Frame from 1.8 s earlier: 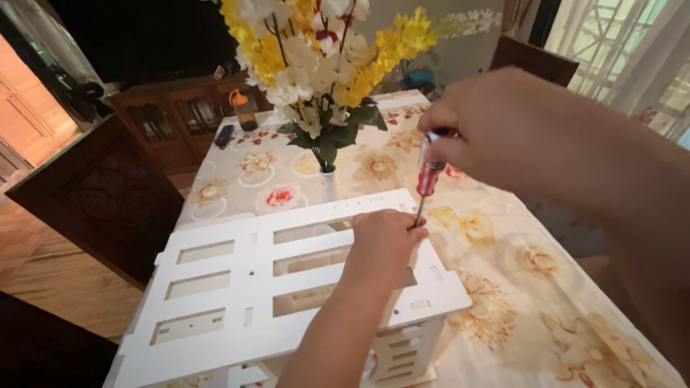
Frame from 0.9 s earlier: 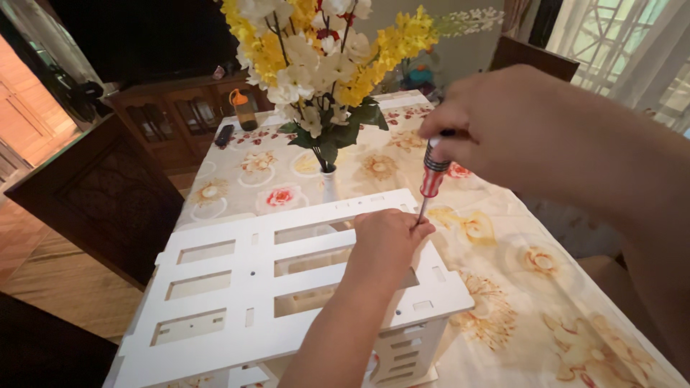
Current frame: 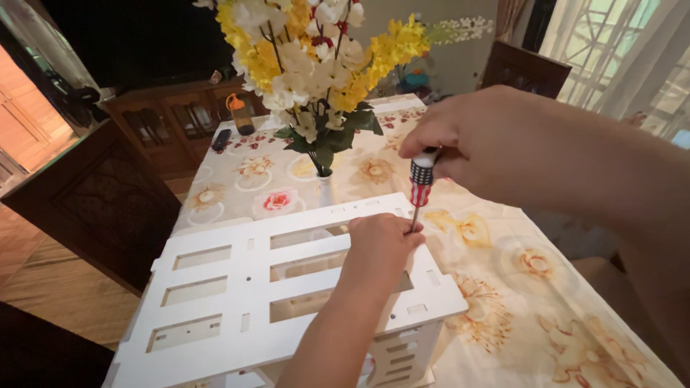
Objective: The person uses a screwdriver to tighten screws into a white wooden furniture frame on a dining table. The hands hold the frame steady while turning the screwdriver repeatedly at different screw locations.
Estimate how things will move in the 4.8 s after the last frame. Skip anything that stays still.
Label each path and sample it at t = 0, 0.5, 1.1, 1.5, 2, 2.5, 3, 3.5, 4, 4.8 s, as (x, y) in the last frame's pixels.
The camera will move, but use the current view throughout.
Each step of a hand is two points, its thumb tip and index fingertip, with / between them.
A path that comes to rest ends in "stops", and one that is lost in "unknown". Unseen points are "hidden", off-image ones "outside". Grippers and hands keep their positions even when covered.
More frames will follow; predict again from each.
stars-and-stripes screwdriver: (420, 192) (415, 185) (435, 185) (428, 187) (456, 226) (351, 379) outside outside outside outside
left hand: (426, 239)/(419, 233) (428, 240)/(420, 231) (426, 237)/(420, 227) (428, 235)/(423, 225) (429, 252)/(425, 254) (260, 367)/(247, 347) outside outside outside outside
right hand: (437, 169)/(408, 151) (393, 150)/(438, 142) (412, 139)/(470, 135) (435, 163)/(420, 136) (449, 204)/(542, 226) outside/(360, 379) outside outside outside outside/(175, 384)

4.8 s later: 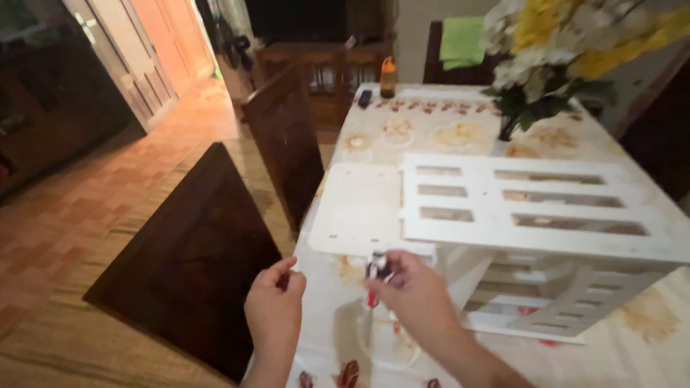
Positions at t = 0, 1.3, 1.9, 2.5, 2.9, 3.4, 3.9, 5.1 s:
stars-and-stripes screwdriver: (373, 293) (647, 92) (640, 81) (634, 84) (625, 86) (620, 81) (606, 83) (607, 89)
left hand: (297, 273)/(291, 261) (547, 147)/(539, 142) (553, 159)/(555, 157) (554, 163)/(550, 157) (552, 162)/(551, 159) (567, 155)/(556, 150) stops
right hand: (372, 283)/(378, 265) (675, 67)/(679, 57) (664, 59)/(667, 33) (650, 64)/(651, 40) (645, 66)/(645, 37) (611, 70)/(637, 25) (631, 51)/(613, 30) (611, 57)/(645, 51)

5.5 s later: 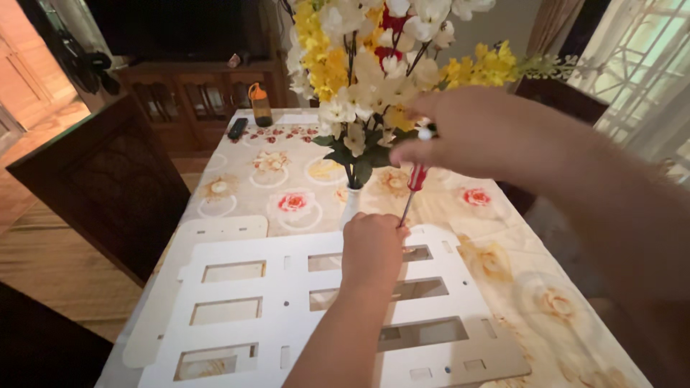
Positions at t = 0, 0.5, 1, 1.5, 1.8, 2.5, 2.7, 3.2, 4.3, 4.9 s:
right hand: (389, 159)/(413, 125) (406, 135)/(447, 134) (431, 154)/(424, 132) (416, 127)/(471, 144) (412, 139)/(434, 132) (407, 125)/(474, 144) (399, 149)/(451, 141) (427, 156)/(429, 134) (415, 137)/(474, 144) (448, 157)/(432, 128)

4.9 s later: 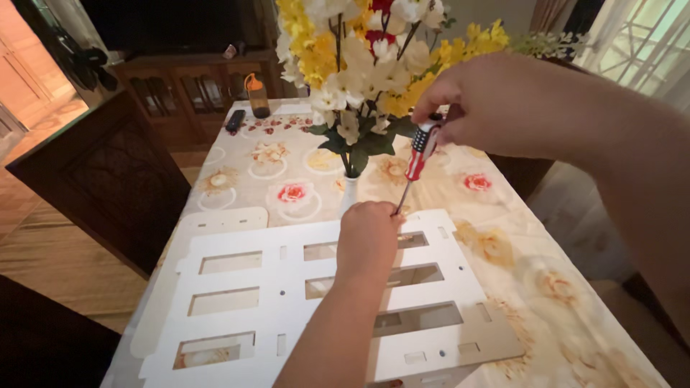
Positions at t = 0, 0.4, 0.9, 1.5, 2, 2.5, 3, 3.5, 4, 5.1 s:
left hand: (405, 219)/(397, 219) (405, 218)/(396, 219) (401, 217)/(396, 217) (406, 211)/(400, 211) (404, 208)/(399, 207) (404, 215)/(400, 208) (401, 215)/(398, 209) (400, 216)/(398, 213) (403, 215)/(400, 211) (404, 200)/(397, 213)
right hand: (441, 146)/(425, 118) (408, 126)/(451, 126) (396, 146)/(394, 109) (395, 118)/(454, 141) (424, 135)/(400, 117) (398, 125)/(451, 134) (415, 135)/(405, 125) (381, 103)/(437, 134) (419, 130)/(421, 120) (404, 147)/(423, 142)

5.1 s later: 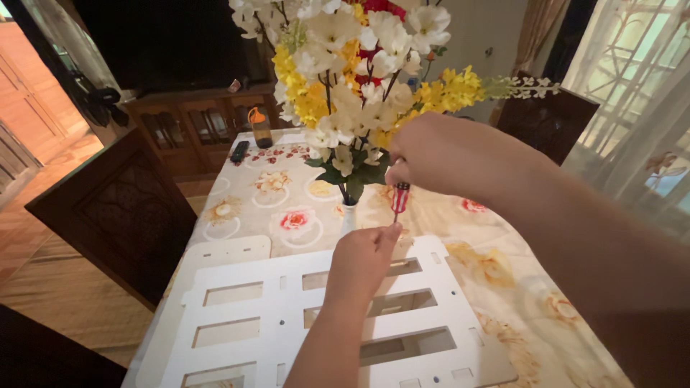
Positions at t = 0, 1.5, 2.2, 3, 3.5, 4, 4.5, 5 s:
left hand: (398, 229)/(392, 241) (395, 241)/(390, 243) (393, 241)/(386, 246) (390, 242)/(386, 247) (392, 240)/(389, 246) (391, 243)/(389, 248) (393, 251)/(388, 249) (391, 244)/(387, 249)
right hand: (392, 182)/(411, 175) (393, 152)/(432, 174) (382, 157)/(428, 175) (391, 171)/(421, 170) (393, 184)/(405, 154) (399, 171)/(439, 178) (387, 196)/(386, 146) (389, 169)/(420, 163)

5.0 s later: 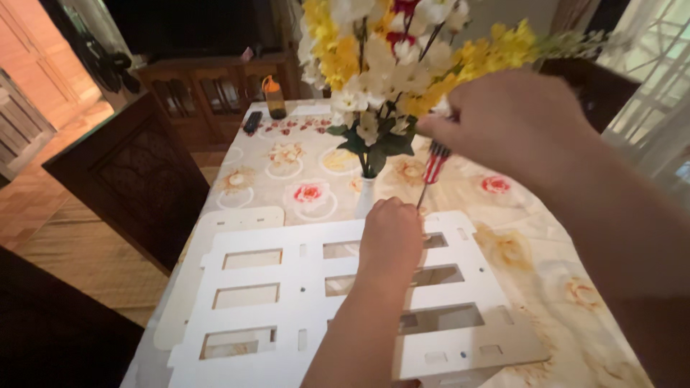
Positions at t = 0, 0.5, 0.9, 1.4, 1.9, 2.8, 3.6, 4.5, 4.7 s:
right hand: (430, 132)/(463, 128) (456, 164)/(451, 125) (447, 144)/(471, 128) (432, 152)/(451, 122) (433, 142)/(461, 126) (437, 146)/(452, 127) (443, 157)/(429, 132) (459, 149)/(440, 128) (433, 138)/(451, 123)

